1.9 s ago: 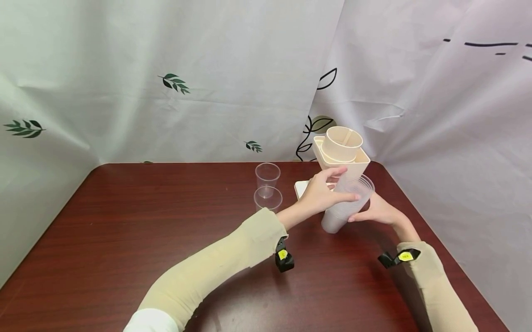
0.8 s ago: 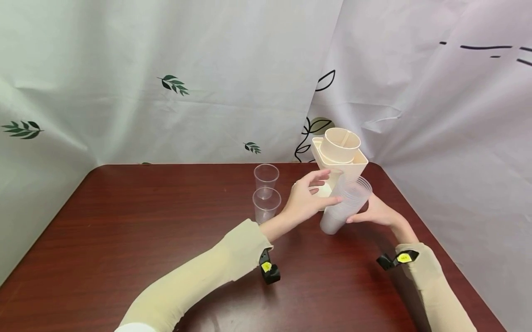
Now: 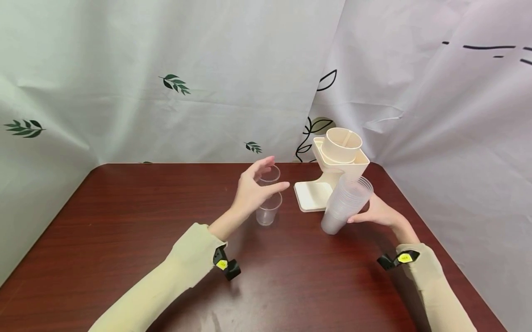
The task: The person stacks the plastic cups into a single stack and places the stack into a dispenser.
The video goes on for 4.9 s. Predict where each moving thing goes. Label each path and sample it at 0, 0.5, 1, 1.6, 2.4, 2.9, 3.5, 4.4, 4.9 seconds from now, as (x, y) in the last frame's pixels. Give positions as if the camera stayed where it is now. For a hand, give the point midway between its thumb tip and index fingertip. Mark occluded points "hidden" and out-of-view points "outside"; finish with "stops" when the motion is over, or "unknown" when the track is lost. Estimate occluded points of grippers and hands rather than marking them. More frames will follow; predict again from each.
clear plastic cup: (268, 207) (268, 207) (268, 207) (268, 206) (272, 208) (282, 204) (300, 191) (326, 172) (344, 160)
left hand: (278, 170) (258, 185) (256, 200) (260, 204) (266, 205) (278, 200) (299, 185) (322, 163) (339, 154)

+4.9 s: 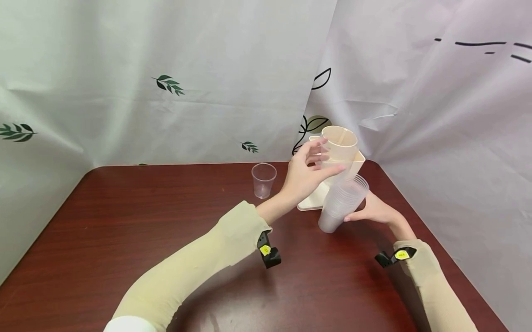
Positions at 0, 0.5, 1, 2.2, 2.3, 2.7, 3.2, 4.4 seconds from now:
clear plastic cup: (338, 159) (363, 162) (363, 172) (356, 187) (356, 187) (354, 191) hidden hidden
left hand: (334, 152) (356, 158) (357, 167) (350, 181) (349, 181) (349, 179) (346, 181) (279, 167)

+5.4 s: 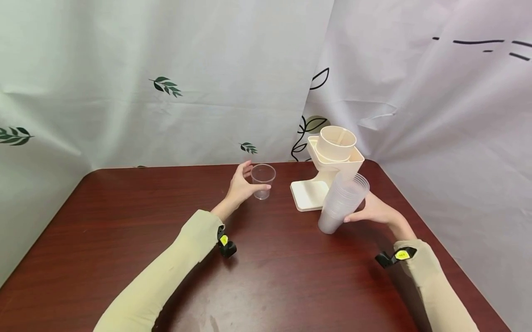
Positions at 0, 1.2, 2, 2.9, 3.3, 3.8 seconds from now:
clear plastic cup: (263, 182) (267, 181) (287, 166) (323, 157) (348, 154) (355, 167)
left hand: (255, 173) (265, 176) (283, 160) (323, 147) (341, 148) (351, 160)

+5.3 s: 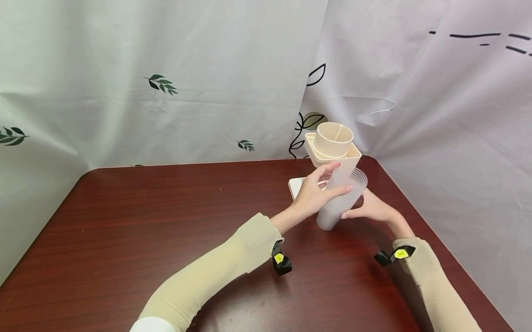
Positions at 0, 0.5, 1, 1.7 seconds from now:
stack of clear plastic cups: (341, 200) (341, 197) (347, 189) (370, 120)
left hand: (343, 175) (330, 200) (332, 195) (348, 129)
right hand: (338, 202) (340, 203) (347, 192) (369, 129)

